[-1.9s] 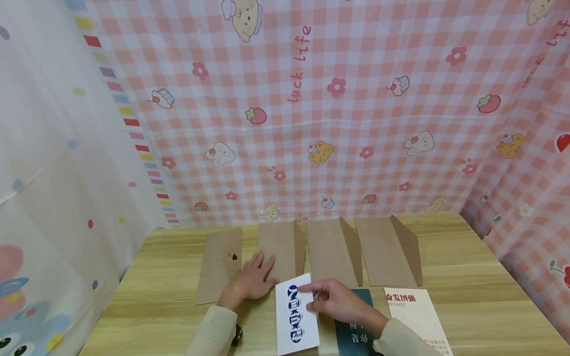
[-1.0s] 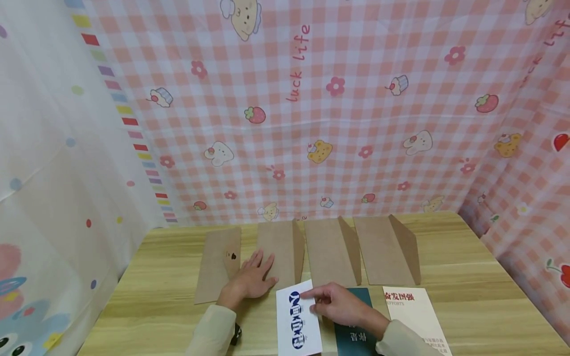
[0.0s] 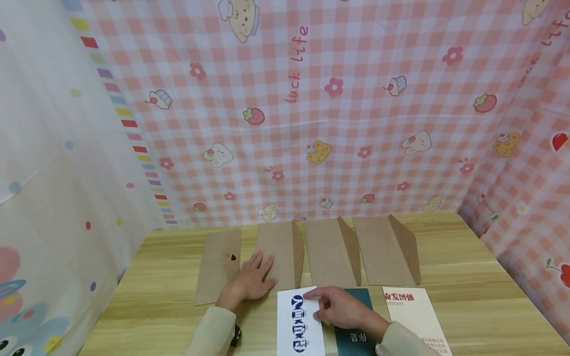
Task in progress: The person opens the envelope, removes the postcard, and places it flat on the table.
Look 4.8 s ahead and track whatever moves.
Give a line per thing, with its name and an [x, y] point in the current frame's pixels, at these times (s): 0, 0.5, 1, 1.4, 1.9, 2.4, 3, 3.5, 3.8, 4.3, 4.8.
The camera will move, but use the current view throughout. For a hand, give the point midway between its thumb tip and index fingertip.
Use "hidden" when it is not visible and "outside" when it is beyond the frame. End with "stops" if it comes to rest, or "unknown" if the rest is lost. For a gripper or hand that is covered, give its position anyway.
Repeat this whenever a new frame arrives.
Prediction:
right hand: [305, 301] [305, 301] [306, 301] [305, 302] [306, 302] [305, 302] [305, 302] [304, 301] [302, 298] [296, 291] [291, 280]

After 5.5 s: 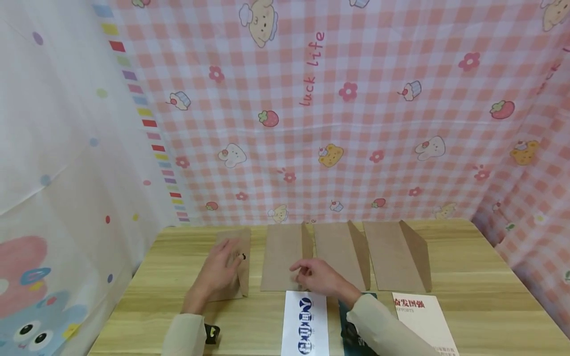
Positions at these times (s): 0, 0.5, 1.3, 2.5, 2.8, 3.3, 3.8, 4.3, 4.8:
left hand: [241, 245] [229, 250] [228, 259] [233, 264] [233, 264] unknown
right hand: [292, 271] [283, 269] [265, 265] [244, 269] [244, 270] [245, 270] [246, 269] [248, 268] [249, 262]

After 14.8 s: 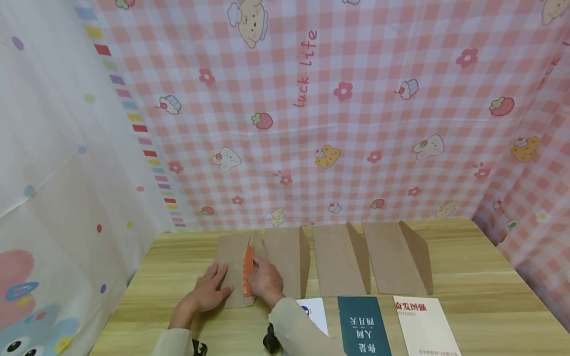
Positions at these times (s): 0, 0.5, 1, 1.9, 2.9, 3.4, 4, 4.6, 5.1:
right hand: [251, 262] [251, 261] [253, 260] [252, 263] [256, 265] [259, 265] [260, 266] stops

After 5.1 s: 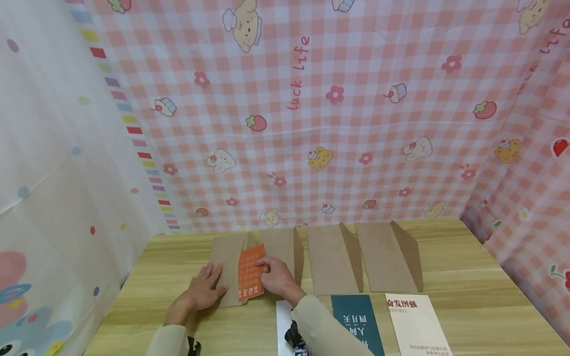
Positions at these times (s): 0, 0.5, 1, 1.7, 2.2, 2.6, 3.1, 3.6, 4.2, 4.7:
orange postcard: [251, 272] [252, 272] [256, 272] [260, 274] [260, 278] [259, 285] [256, 298] [251, 316] [247, 328] [247, 333]
right hand: [258, 267] [260, 266] [266, 266] [268, 267] [268, 270] [267, 279] [264, 291] [257, 308] [255, 322] [257, 329]

